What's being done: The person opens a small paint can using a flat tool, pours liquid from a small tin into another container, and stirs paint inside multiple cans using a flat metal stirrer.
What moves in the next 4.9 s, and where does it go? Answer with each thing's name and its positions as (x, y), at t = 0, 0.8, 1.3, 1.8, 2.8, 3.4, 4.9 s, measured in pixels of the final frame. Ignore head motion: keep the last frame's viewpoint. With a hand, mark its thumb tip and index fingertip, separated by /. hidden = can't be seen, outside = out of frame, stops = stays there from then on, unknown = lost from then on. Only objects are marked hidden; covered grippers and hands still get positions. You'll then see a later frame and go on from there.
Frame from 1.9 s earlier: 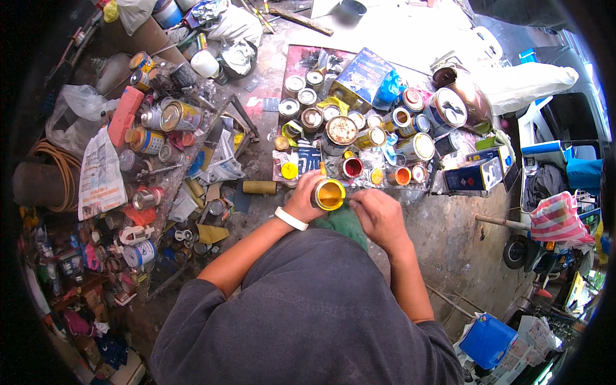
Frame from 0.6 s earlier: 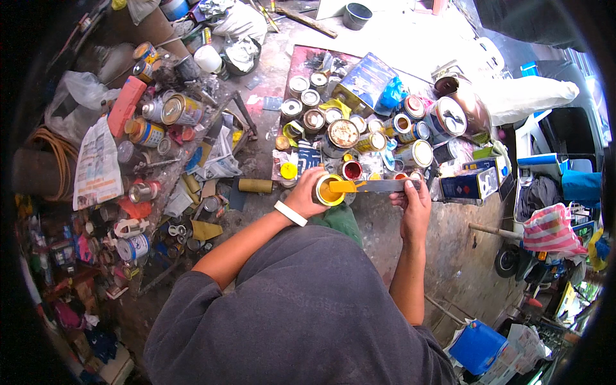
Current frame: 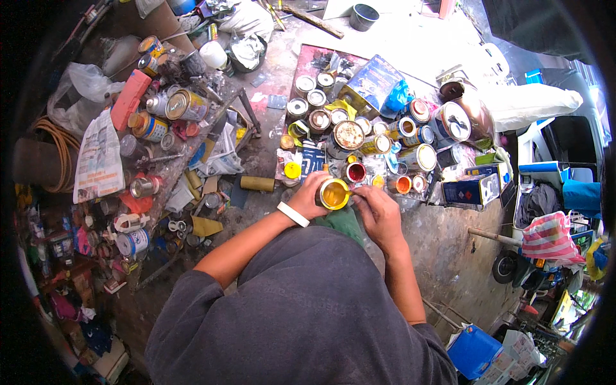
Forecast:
small yellow-rimmed paint can: (333, 194) (335, 200) (321, 163) (315, 158) (322, 166) stops
flat metal stirrer: (352, 194) (356, 190) (336, 157) stops
left hand: (331, 211)/(332, 178) (334, 216)/(336, 182) (318, 174)/(315, 151) (313, 171)/(310, 148) (275, 181)/(270, 164) (284, 203)/(272, 191) (319, 264)/(315, 265)
right hand: (355, 199)/(357, 193) (372, 182)/(374, 170) (344, 155)/(345, 153) (341, 150)/(342, 148) (345, 151)/(351, 134) (368, 211)/(378, 199) (376, 180)/(374, 178)

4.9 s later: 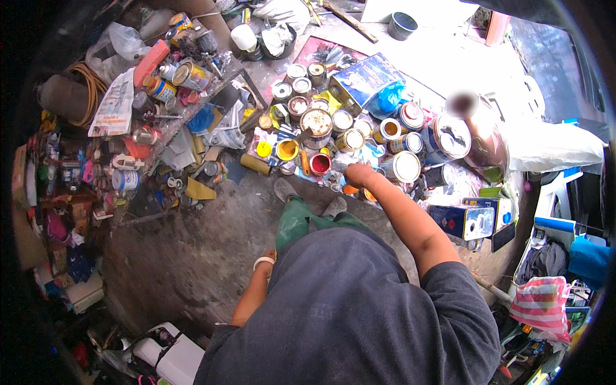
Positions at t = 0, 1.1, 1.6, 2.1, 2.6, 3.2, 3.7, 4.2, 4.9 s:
small red paint tin: (320, 164) (320, 164) (320, 164) (320, 164) (320, 164) (320, 164) (323, 166) (279, 169) (272, 156)
small round orange-stained tin lid: (350, 188) (370, 190) (370, 189) (366, 190) (365, 192) (372, 191) stops
left hand: (278, 253)/(276, 254) (272, 223)/(267, 216) (358, 193)/(350, 181) (360, 192)/(353, 183) (354, 194)/(350, 184) (337, 195)/(322, 179) (329, 176)/(312, 158) (287, 177)/(268, 159) (274, 165)/(263, 144)
right hand: (350, 182)/(350, 179) (372, 202)/(371, 196) (368, 201)/(371, 193) (365, 195)/(360, 201) (364, 196)/(360, 198) (369, 221)/(368, 224) (372, 217)/(374, 213) (363, 211)/(363, 207) (365, 214)/(366, 211)

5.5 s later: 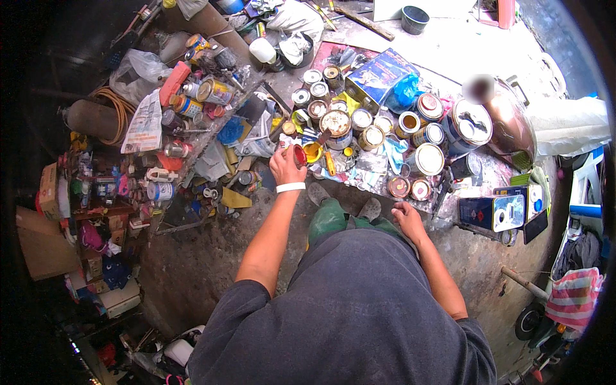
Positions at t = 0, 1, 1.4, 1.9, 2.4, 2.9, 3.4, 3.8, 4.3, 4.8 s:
small yellow-rimmed paint can: (313, 152) (313, 152) (313, 152) (313, 152) (313, 152) (315, 155) (308, 152) (300, 158) (300, 160) (305, 162)
flat metal stirrer: (322, 139) (322, 139) (322, 139) (322, 139) (322, 139) (316, 144) (301, 151) (300, 160) (300, 165) (303, 165)
small red paint tin: (297, 157) (297, 157) (349, 176) (379, 181) stops
left hand: (301, 167)/(291, 145) (305, 166)/(286, 150) (357, 189)/(342, 164) (378, 195)/(374, 170) (323, 178)/(304, 159) (328, 168)/(315, 146) (321, 165)/(310, 144) (314, 172)/(306, 149) (314, 174)/(307, 151) (317, 177)/(312, 150)
right hand: (394, 210)/(395, 207) (392, 211)/(394, 207) (399, 213)/(401, 209) (410, 236)/(412, 233) (344, 153)/(355, 142) (317, 145)/(323, 145) (307, 157)/(308, 153) (308, 165)/(310, 158) (309, 172)/(308, 164) (308, 172)/(310, 166)

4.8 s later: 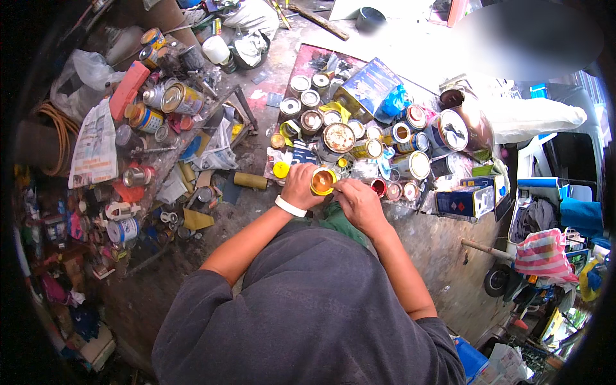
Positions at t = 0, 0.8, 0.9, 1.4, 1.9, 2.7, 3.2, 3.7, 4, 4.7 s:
small yellow-rimmed paint can: (322, 182) (331, 186) (332, 187) (335, 189) (337, 186) (345, 185) (350, 191) (354, 199) (357, 199) (350, 195)
flat metal stirrer: (334, 189) (348, 186) (347, 186) (348, 199) (350, 193) (374, 189) (391, 195) (393, 195) (395, 195) (374, 199)
left hand: (321, 193)/(319, 167) (330, 199)/(327, 171) (332, 200)/(330, 172) (338, 202)/(333, 171) (339, 200)/(335, 168) (344, 199)/(341, 168) (347, 208)/(347, 173) (345, 216)/(351, 180) (344, 216)/(355, 179) (342, 208)/(348, 174)
right hand: (336, 194)/(338, 189) (350, 193)/(351, 186) (350, 195)/(353, 187) (352, 202)/(352, 195) (353, 200)/(354, 191) (393, 189)/(387, 186) (420, 194)/(412, 192) (422, 189)/(416, 189) (415, 188)/(408, 187) (368, 208)/(372, 202)

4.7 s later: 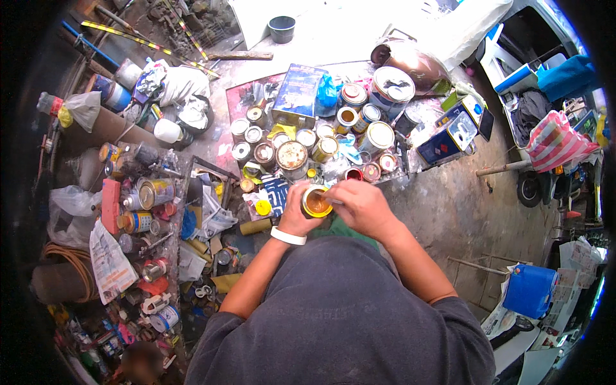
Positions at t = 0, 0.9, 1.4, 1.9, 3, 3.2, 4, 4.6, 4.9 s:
small yellow-rimmed paint can: (317, 202) (310, 198) (316, 197) (317, 196) (316, 192) (320, 197) (392, 222) (442, 267) (442, 268)
flat metal stirrer: (329, 197) (322, 200) (323, 201) (320, 197) (355, 177) (361, 178) (434, 219) (477, 254) (482, 256)
left hand: (323, 215)/(310, 184) (319, 211)/(303, 182) (320, 211)/(305, 182) (323, 209)/(305, 181) (323, 207)/(303, 178) (328, 214)/(309, 180) (387, 240)/(396, 206) (434, 282)/(449, 253) (433, 280)/(450, 255)
right hand: (331, 207)/(331, 200) (329, 206)/(327, 199) (331, 206)/(328, 199) (332, 204)/(328, 195) (384, 163)/(379, 160) (391, 163)/(386, 161) (458, 213)/(453, 214) (495, 238)/(489, 241) (499, 241)/(492, 243)

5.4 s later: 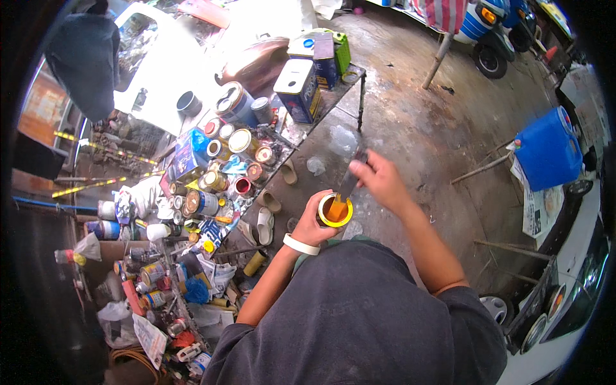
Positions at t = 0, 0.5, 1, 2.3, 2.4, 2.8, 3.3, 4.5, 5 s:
small yellow-rimmed paint can: (335, 211) (325, 209) (327, 209) (329, 206) (329, 204) (325, 202) (341, 212) (334, 209) (328, 203)
flat metal stirrer: (348, 183) (334, 216) (327, 206) (336, 195) (338, 195) (360, 180) (373, 180) (342, 196) (343, 190)
left hand: (338, 230)/(331, 193) (335, 223)/(317, 196) (337, 221)/(317, 195) (336, 217)/(317, 192) (336, 216)/(316, 191) (337, 216)/(315, 190) (347, 230)/(338, 196) (341, 223)/(326, 194) (334, 217)/(315, 189)
right hand: (353, 166)/(352, 167) (336, 219)/(331, 211) (334, 211)/(332, 204) (342, 200)/(336, 191) (345, 192)/(341, 181) (384, 161)/(379, 157) (393, 150)/(388, 153) (343, 205)/(341, 197) (350, 186)/(350, 179)

